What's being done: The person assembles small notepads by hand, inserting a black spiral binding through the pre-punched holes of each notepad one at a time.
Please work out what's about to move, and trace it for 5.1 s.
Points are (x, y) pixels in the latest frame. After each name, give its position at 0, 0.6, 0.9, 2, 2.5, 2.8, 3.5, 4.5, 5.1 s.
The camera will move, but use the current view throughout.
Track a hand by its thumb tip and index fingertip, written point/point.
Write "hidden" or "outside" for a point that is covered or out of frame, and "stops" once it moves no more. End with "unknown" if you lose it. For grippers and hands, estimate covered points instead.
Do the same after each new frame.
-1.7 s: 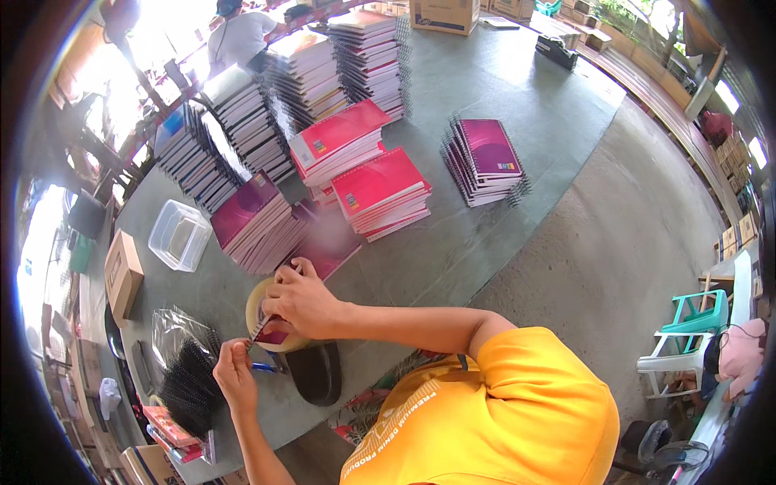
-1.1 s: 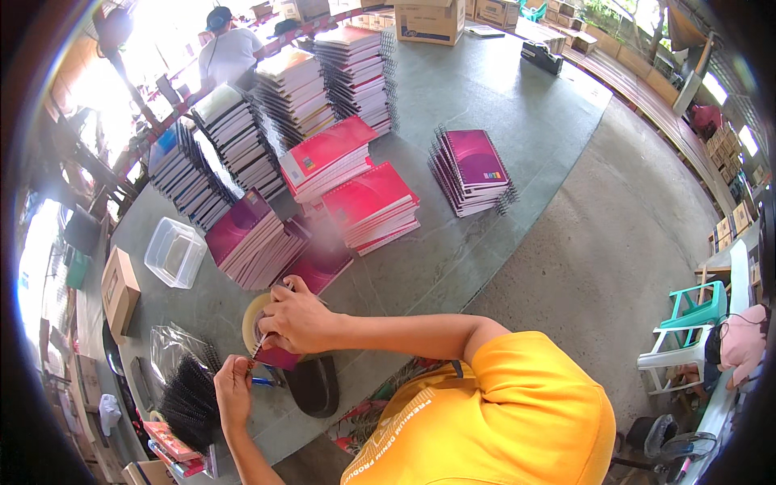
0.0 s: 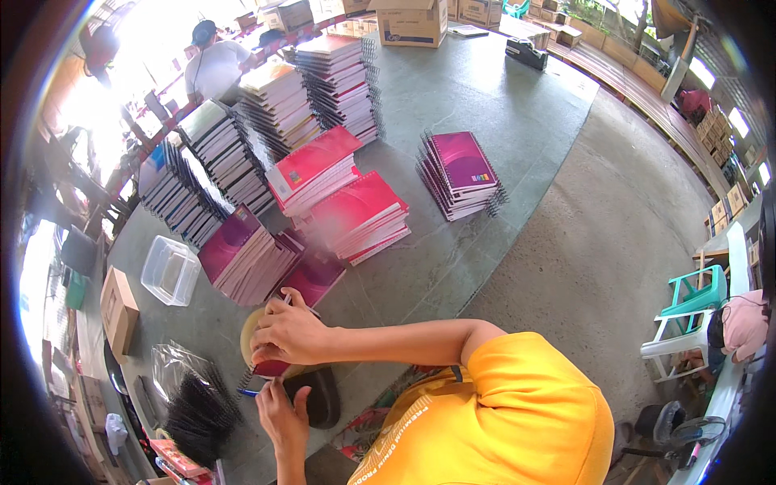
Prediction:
purple notepad: (273, 358) (274, 341) (278, 336) (272, 360) (276, 350) (278, 345) (273, 350) (273, 349) (275, 355)
black rubber pad: (315, 398) (286, 391) (288, 382) (322, 395) (236, 399) (236, 382) (302, 381) (316, 386) (327, 391)
black spiral coil: (249, 371) (253, 352) (265, 340) (261, 365) (268, 347) (271, 339) (268, 346) (269, 347) (273, 355)
left hand: (301, 393)/(280, 382) (264, 394)/(246, 375) (263, 382)/(247, 363) (309, 388)/(299, 373) (235, 397)/(213, 380) (242, 386)/(224, 368) (274, 378)/(264, 361) (304, 385)/(291, 369) (317, 391)/(303, 372)
right hand: (261, 362)/(257, 352) (280, 337)/(269, 330) (284, 335)/(272, 328) (273, 359)/(272, 349) (283, 344)/(274, 335) (287, 337)/(274, 331) (291, 341)/(268, 332) (289, 347)/(272, 332) (289, 353)/(279, 342)

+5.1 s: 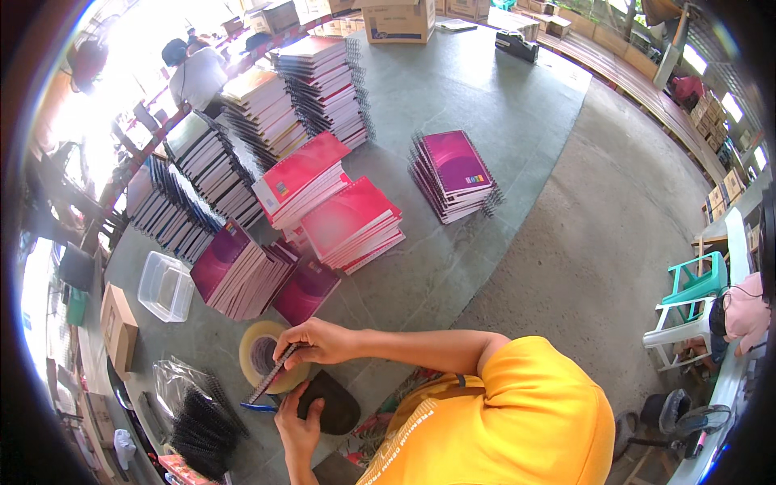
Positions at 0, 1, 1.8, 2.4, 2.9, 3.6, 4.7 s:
purple notepad: (274, 372) (271, 367) (284, 349) (282, 351) (269, 368) (280, 365) (462, 152)
black spiral coil: (272, 372) (267, 367) (283, 346) (282, 341) (267, 362) (281, 355) (445, 159)
left hand: (318, 404)/(303, 386) (316, 405)/(299, 388) (283, 368)/(269, 354) (281, 345)/(273, 331) (287, 346)/(283, 333) (289, 351)/(282, 336) (336, 380)/(329, 362)
right hand: (288, 370)/(276, 359) (290, 350)/(280, 346) (293, 346)/(284, 340) (299, 339)/(296, 338) (295, 341)/(291, 336) (298, 344)/(295, 341) (489, 154)/(485, 142)

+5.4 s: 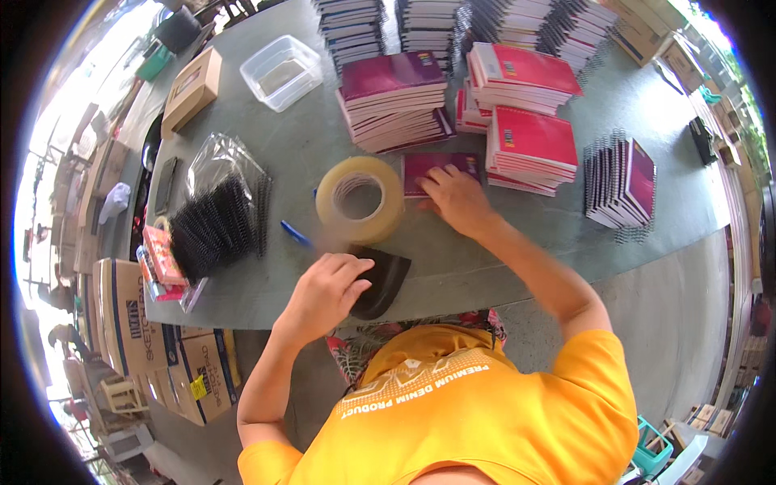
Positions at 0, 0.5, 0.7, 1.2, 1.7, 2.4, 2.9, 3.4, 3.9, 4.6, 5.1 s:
purple notepad: (440, 173) (489, 292) (484, 267) (356, 192) (360, 194) (358, 202) (361, 193) (365, 177) (373, 195) (379, 198) (382, 196)
black rubber pad: (378, 281) (378, 281) (378, 281) (378, 281) (378, 281) (378, 281) (378, 281) (312, 234) (321, 232) (320, 211) (316, 194)
black spiral coil: hidden hidden (254, 213) (190, 231) (296, 225) (305, 219) (303, 219) (297, 186) (353, 185) (370, 191) (377, 191)
left hand: (364, 285)/(367, 264) (272, 236)/(262, 244) (267, 233)/(258, 244) (189, 220)/(179, 208) (315, 217)/(310, 209) (309, 209)/(312, 213) (328, 239)/(310, 224) (297, 231)/(286, 196) (304, 232)/(302, 208) (316, 224)/(314, 196) (332, 214)/(327, 188)
right hand: (424, 209)/(424, 186) (485, 319)/(473, 299) (500, 275)/(487, 266) (351, 191)/(348, 185) (340, 194)/(330, 188) (339, 211)/(326, 201) (321, 205)/(321, 192) (377, 180)/(370, 166) (387, 189)/(378, 175) (387, 201)/(375, 186) (388, 204)/(372, 191)

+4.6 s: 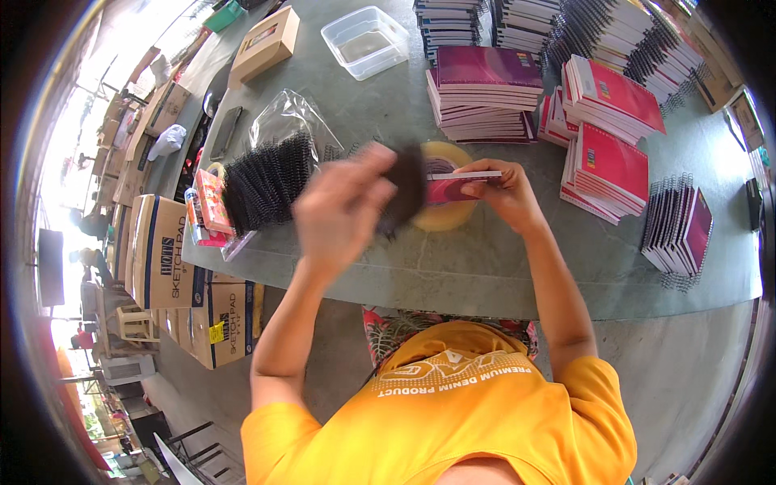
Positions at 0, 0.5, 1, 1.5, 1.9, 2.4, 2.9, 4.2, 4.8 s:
purple notepad: (453, 187) (463, 184) (471, 181) (443, 188) (454, 191) (446, 190) (446, 185) (446, 179) (449, 178)
black rubber pad: (398, 188) (396, 170) (425, 168) (453, 264) (451, 270) stops
black spiral coil: (446, 177) (457, 178) (469, 179) (432, 183) (450, 190) (445, 186) (445, 176) stops
left hand: (391, 199)/(396, 171) (409, 193)/(411, 166) (424, 176)/(426, 144) (443, 250)/(441, 228) (432, 200)/(442, 178) (440, 199)/(439, 173) (445, 194)/(435, 174) (438, 188)/(425, 163) (442, 182)/(430, 161)
right hand: (461, 191)/(452, 174) (462, 194)/(449, 178) (461, 197)/(449, 176) (452, 198)/(447, 179) (468, 193)/(469, 181) (456, 191)/(454, 177) (460, 174)/(453, 170) (457, 179)/(451, 166) (464, 178)/(454, 167)

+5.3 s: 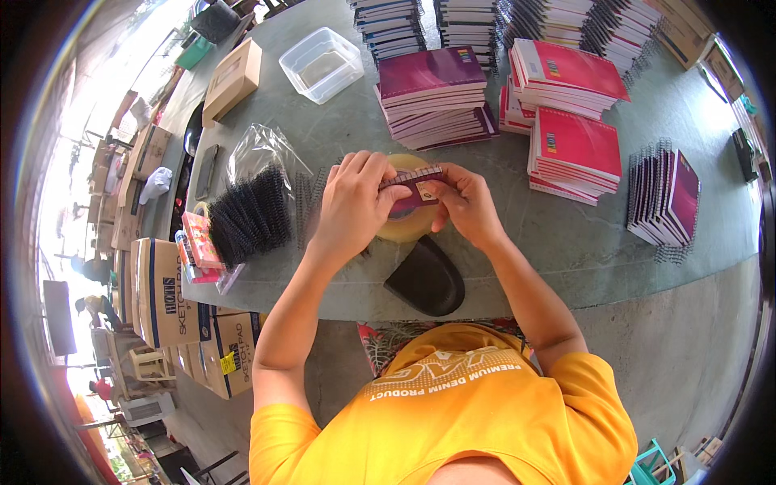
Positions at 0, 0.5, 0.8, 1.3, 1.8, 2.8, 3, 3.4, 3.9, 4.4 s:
purple notepad: (400, 192) (393, 189) (389, 191) (403, 218) (686, 193) stops
purple notepad: (432, 69) (432, 69) (432, 69) (432, 69) (432, 69) (432, 69) (432, 69) (428, 72) (384, 184) (389, 190)
black spiral coil: (400, 178) (390, 178) (387, 180) (395, 203) (670, 178) (669, 187) stops
black spiral coil: hidden hidden hidden hidden hidden hidden hidden (301, 200) (310, 214) (328, 312)
left hand: (403, 190)/(393, 168) (433, 185)/(434, 169) (429, 184)/(431, 173) (371, 213)/(376, 193) (430, 211)/(430, 186) (401, 236)/(402, 219) (377, 230)/(378, 217) (318, 221)/(304, 220) (297, 209)/(290, 205) (238, 231)/(235, 229)
right hand: (427, 184)/(418, 179) (430, 186)/(421, 188) (429, 190)/(420, 192) (418, 212)/(412, 192) (648, 199)/(671, 185) (637, 124)/(636, 98) (459, 97)/(441, 79) (434, 100)/(422, 81) (395, 168)/(376, 162) (389, 182)/(384, 176)

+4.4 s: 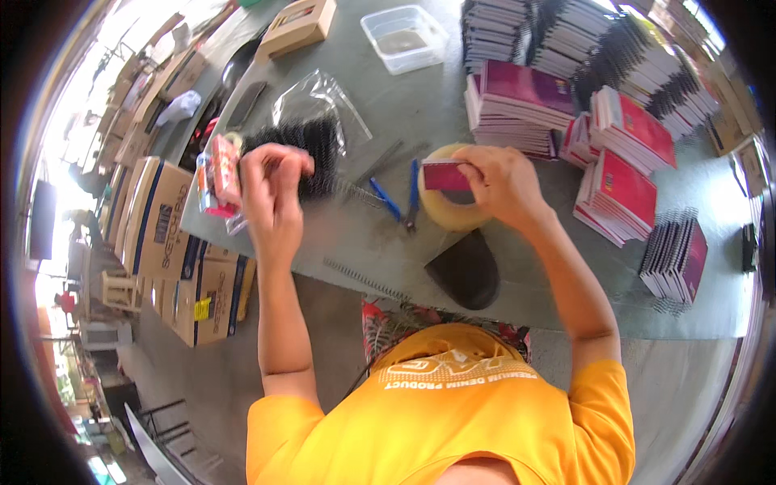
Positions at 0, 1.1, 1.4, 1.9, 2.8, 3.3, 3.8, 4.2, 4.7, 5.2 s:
purple notepad: (461, 176) (459, 181) (462, 174) (468, 177) (472, 184) (466, 182) (472, 183) (472, 187) (484, 187) (473, 186)
black spiral coil: (366, 280) hidden hidden hidden hidden (401, 351) (406, 183) (414, 179) (420, 182) (439, 175)
left hand: (293, 166)/(288, 163) (443, 318)/(445, 306) (455, 290)/(453, 281) (452, 275)/(448, 268) (449, 264)/(442, 259) (398, 352)/(391, 344) (410, 176)/(412, 160) (427, 183)/(422, 170) (414, 185)/(412, 171) (462, 279)/(459, 240)
right hand: (464, 168)/(459, 162) (472, 174)/(469, 165) (490, 187)/(482, 174) (490, 197)/(484, 184) (490, 204)/(478, 195) (480, 170)/(470, 158) (470, 176)/(463, 162) (465, 181)/(458, 169) (444, 181)/(449, 172) (474, 178)/(478, 156)

